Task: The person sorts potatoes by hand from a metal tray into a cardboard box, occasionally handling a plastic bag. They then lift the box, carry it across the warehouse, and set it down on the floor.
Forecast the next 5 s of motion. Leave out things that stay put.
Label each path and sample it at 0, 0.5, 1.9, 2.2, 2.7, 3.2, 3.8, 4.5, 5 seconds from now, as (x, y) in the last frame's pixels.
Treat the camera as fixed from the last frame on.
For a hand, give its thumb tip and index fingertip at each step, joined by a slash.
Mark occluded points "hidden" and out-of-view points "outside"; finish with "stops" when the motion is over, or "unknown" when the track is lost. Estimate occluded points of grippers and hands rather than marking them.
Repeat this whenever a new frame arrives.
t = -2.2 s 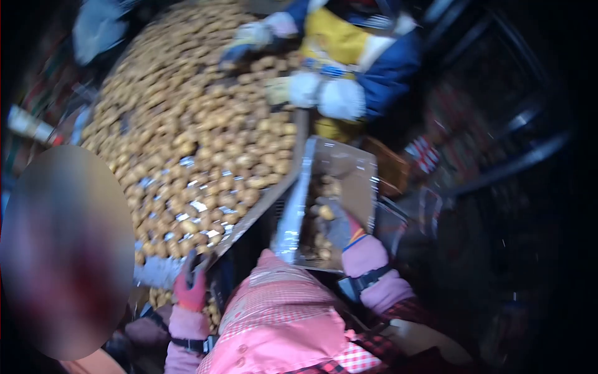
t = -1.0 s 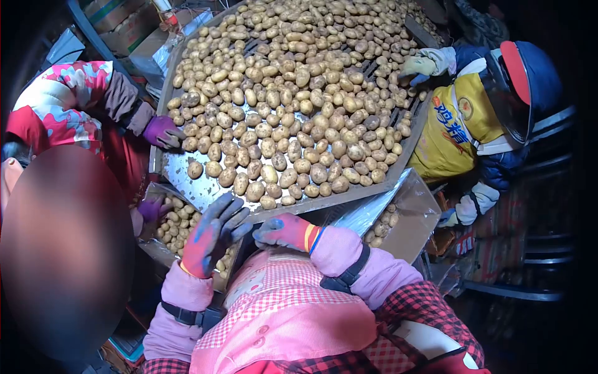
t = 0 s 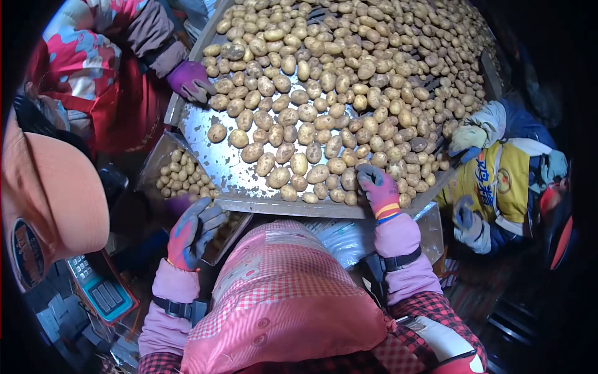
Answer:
white cardboard box of potatoes: (189, 187) (189, 187) (189, 187) (189, 187) (191, 203) (185, 209) (193, 206) (186, 205) (188, 212)
clear plastic liner bag: (155, 173) (155, 173) (155, 173) (155, 173) (155, 173) (155, 173) (164, 254) (155, 217) (150, 220)
left hand: (194, 218)/(208, 201) (187, 263)/(197, 248) (204, 317)/(205, 314) (205, 309)/(206, 305) (191, 303)/(194, 298) (186, 328)/(186, 326) (187, 307)/(187, 308) (196, 264)/(199, 261) (201, 275)/(209, 271)
right hand: (356, 178)/(355, 169) (334, 183)/(338, 172) (277, 177)/(276, 166) (264, 201)/(258, 187) (230, 243)/(223, 230) (207, 264)/(210, 261) (156, 170)/(153, 155) (205, 264)/(203, 250) (153, 170)/(151, 155)

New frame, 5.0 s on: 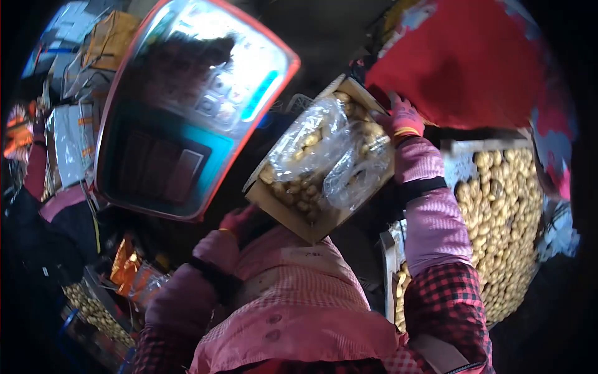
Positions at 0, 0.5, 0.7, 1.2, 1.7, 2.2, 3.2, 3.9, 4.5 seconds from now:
white cardboard box of potatoes: (322, 161) (334, 194) (307, 193) (204, 245) (114, 276) (64, 221) (96, 15) outside hidden
clear plastic liner bag: (329, 154) (356, 176) (326, 187) (222, 236) (118, 259) (69, 200) (111, 8) outside hidden
left hand: (246, 205)/(252, 204) (278, 213)/(275, 215) (252, 223)/(253, 224) (169, 270)/(174, 269) (115, 308)/(117, 301) (80, 274)/(79, 271) (60, 70)/(64, 69) outside unknown
right hand: (377, 114)/(389, 100) (379, 125)/(386, 118) (374, 156)/(384, 147) (250, 213)/(272, 198) (99, 240)/(105, 218) (57, 155)/(66, 135) outside outside unknown

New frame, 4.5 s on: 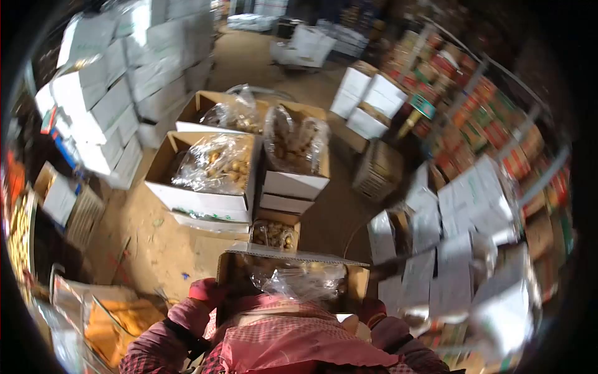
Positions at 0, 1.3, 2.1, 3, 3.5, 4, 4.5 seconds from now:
white cardboard box of potatoes: (292, 280) (272, 307) (278, 260) (270, 272) hidden hidden hidden
clear plastic liner bag: (295, 280) (273, 306) (280, 249) (273, 252) hidden hidden hidden
left hand: (230, 289)/(220, 290) (284, 354)/(285, 358) (289, 301)/(285, 308) outside outside outside outside
right hand: (351, 308)/(360, 306) (290, 262)/(296, 250) (286, 218)/(285, 201) (269, 333)/(261, 321) (209, 347)/(189, 328) outside/(179, 370) outside

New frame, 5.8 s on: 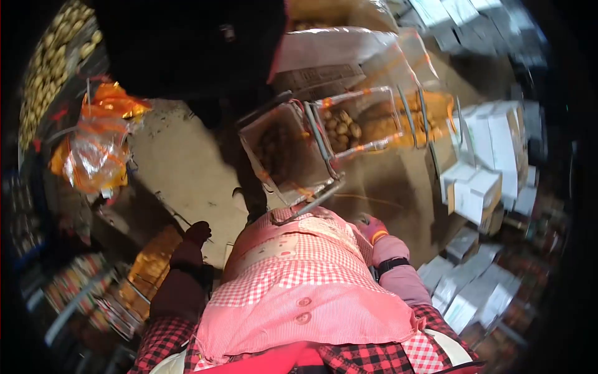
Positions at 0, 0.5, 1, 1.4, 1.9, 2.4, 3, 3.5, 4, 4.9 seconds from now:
left hand: (206, 225)/(208, 224) (211, 179)/(208, 171) (242, 211)/(240, 205) (288, 291)/(292, 277) (306, 339)/(306, 335) outside/(305, 372) outside outside outside outside
right hand: (358, 222)/(360, 218) (314, 266)/(316, 264) (234, 308)/(237, 306) (204, 326)/(202, 323) (217, 344)/(216, 340) outside outside outside outside outside

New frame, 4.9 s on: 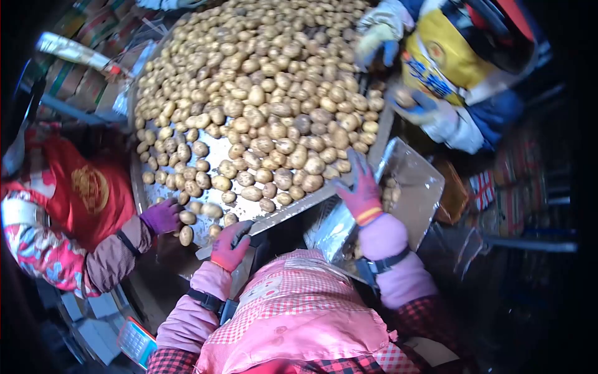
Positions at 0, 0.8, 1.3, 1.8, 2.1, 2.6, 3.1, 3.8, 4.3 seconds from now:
oblong yellow potato: hidden hidden (230, 110) (360, 206) hidden hidden hidden hidden hidden
oval yellow potato: hidden hidden hidden hidden (186, 152) (223, 133) (492, 294) hidden hidden
left hand: (247, 241)/(246, 224) (245, 237)/(243, 217) (232, 251)/(228, 231) (220, 235)/(214, 216) (221, 264)/(213, 246) (223, 267)/(217, 250) (268, 214)/(274, 199) (240, 270)/(244, 255) (209, 289)/(205, 275)
right hand: (333, 185)/(352, 150) (254, 157)/(251, 128) (239, 115)/(239, 96) (347, 189)/(343, 182) (189, 152)/(175, 130) (225, 143)/(219, 119) (512, 285)/(501, 281) (416, 208)/(433, 194) (338, 128)/(343, 106)

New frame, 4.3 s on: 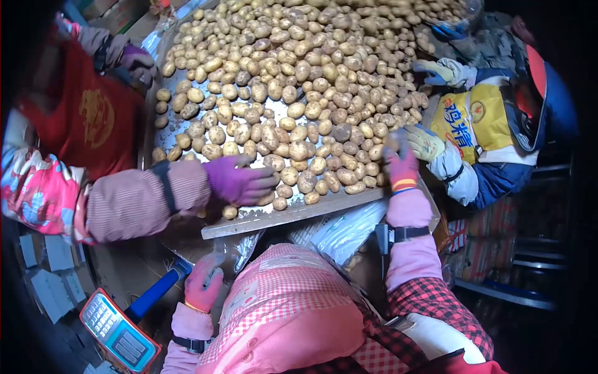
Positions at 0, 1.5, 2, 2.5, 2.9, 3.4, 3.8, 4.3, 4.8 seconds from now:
round muddy potato: hidden hidden hidden hidden hidden (312, 161) (292, 195) (303, 217) (305, 223)
left hand: (221, 276)/(219, 260) (256, 241)/(260, 224) (254, 244)/(256, 226) (254, 240)/(258, 222) (252, 236)/(257, 218) (274, 183)/(283, 176) (274, 179)/(310, 183) (283, 214)/(309, 224) (305, 213)/(322, 216)
right hand: (384, 149)/(394, 132) (373, 204)/(398, 184) (344, 206)/(361, 180) (351, 188)/(371, 168) (354, 124)/(368, 110) (319, 164)/(312, 146) (307, 188)/(300, 164) (325, 199)/(295, 193) (290, 252)/(304, 195)

